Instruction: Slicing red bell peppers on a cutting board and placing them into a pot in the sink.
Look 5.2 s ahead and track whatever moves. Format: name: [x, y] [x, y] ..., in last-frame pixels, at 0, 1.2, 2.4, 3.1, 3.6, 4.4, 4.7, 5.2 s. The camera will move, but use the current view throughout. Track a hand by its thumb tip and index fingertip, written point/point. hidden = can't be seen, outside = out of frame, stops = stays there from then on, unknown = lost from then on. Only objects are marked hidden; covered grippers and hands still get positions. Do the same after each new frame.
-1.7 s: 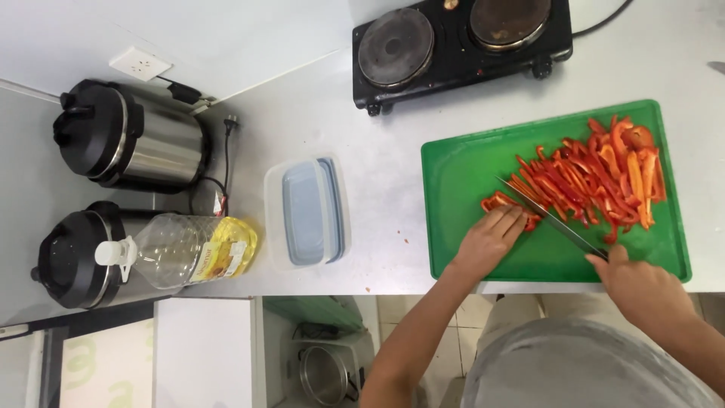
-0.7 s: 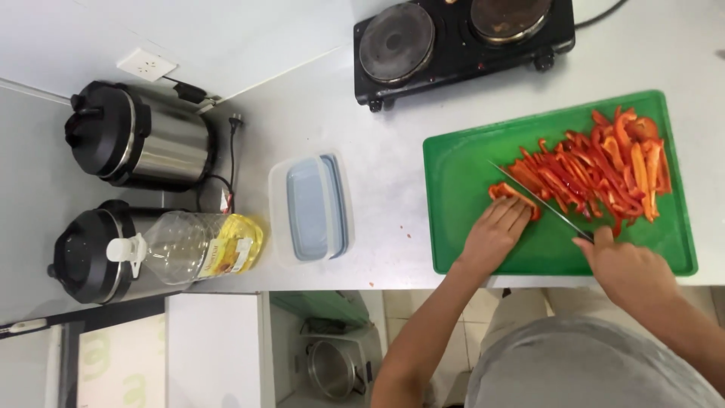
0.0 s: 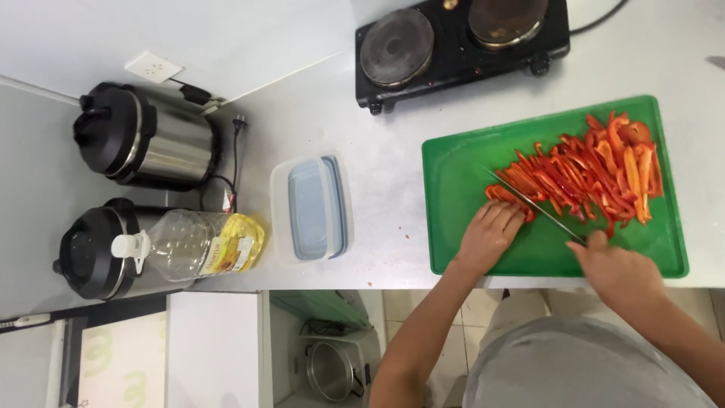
black-handled chef's knife: [542, 211] [522, 201] [543, 195] [520, 197] [539, 192] [513, 194] [504, 184] [522, 183]
red bell pepper piece: [510, 201] [508, 198] [503, 190] [503, 193] [497, 191] [500, 194] [496, 191] [500, 198]
left hand: [512, 225]/[521, 210] [509, 223]/[520, 202] [508, 217]/[513, 199] [506, 216]/[512, 203] [503, 215]/[509, 200] [500, 215]/[505, 203] [503, 218]/[510, 203] [496, 221]/[506, 208]
right hand: [563, 245]/[594, 248] [553, 235]/[584, 236] [575, 236]/[606, 235] [543, 228]/[573, 228] [572, 231]/[602, 231] [543, 226]/[572, 228] [540, 223]/[569, 222] [540, 217]/[571, 216]

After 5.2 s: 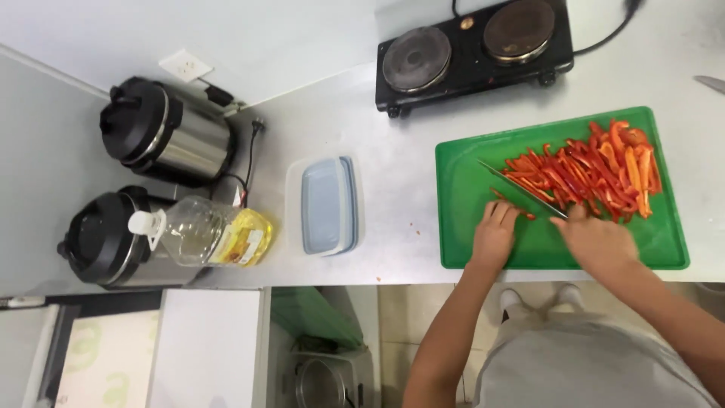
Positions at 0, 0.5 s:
black-handled chef's knife: [531, 195] [564, 224]
left hand: [508, 227]/[518, 214] [522, 223]/[529, 217]
right hand: [549, 227]/[578, 227] [596, 268]/[625, 278]

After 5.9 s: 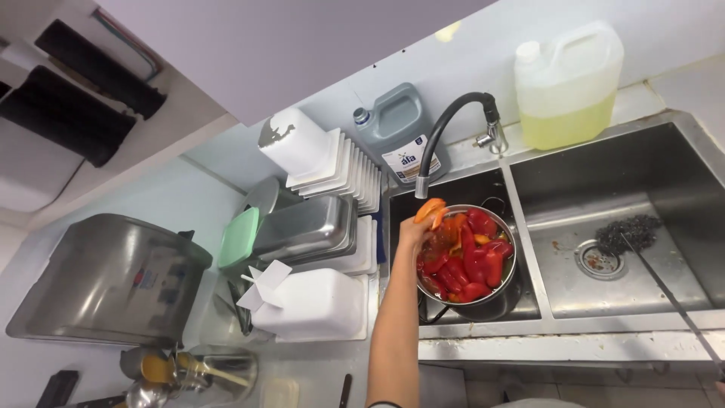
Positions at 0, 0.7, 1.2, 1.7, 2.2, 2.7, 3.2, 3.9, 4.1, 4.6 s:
orange-red bell pepper pieces: [431, 213] [454, 293] outside outside outside outside outside outside outside outside
left hand: [435, 221]/[432, 217] [458, 298]/[452, 293] outside outside outside outside outside outside outside outside

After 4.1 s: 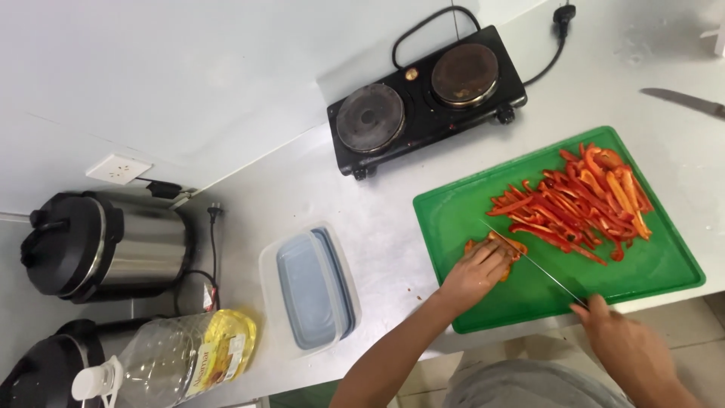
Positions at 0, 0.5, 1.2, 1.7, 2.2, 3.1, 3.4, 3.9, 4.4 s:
black-handled chef's knife: [539, 267] [525, 259] [512, 248] [520, 241] [524, 254] [511, 237] [514, 249] [526, 257] [517, 258]
orange-red bell pepper pieces: [496, 252] [492, 252] [490, 247] [495, 245] [490, 237] [493, 243] stops
right hand: [570, 311]/[596, 315] [558, 304]/[586, 307] [543, 293]/[569, 299] [545, 280]/[571, 285] [554, 299]/[584, 303] [537, 276]/[564, 281] [542, 292]/[571, 298] [550, 296]/[578, 303] [542, 295]/[571, 302]

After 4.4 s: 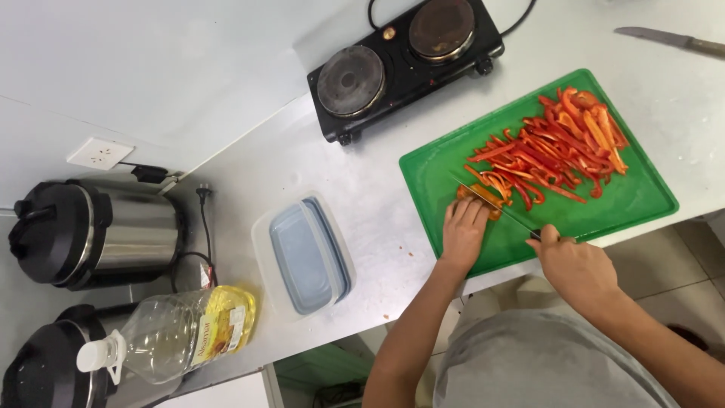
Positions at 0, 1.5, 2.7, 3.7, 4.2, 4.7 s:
black-handled chef's knife: [502, 211] [507, 210] [484, 192] [498, 201] [511, 204] [506, 181]
right hand: [528, 243]/[555, 247] [529, 242]/[555, 244] [513, 228]/[537, 232] [526, 241]/[553, 241] [533, 239]/[560, 242] [528, 217]/[555, 219]

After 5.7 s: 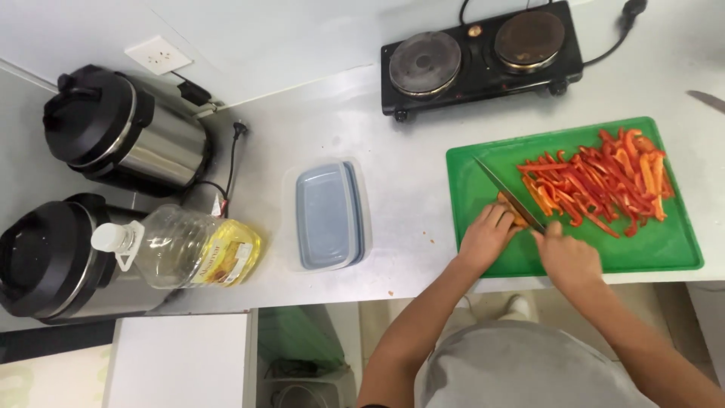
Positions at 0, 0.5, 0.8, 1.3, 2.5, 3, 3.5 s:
black-handled chef's knife: [515, 204] [523, 217] [518, 208] [537, 199] [530, 227] [555, 222] [579, 227]
right hand: [538, 242]/[561, 246] [543, 258]/[570, 264] [532, 247]/[556, 254] [553, 238]/[578, 246] [546, 267]/[571, 275] [569, 264]/[596, 273] [609, 265]/[634, 273]

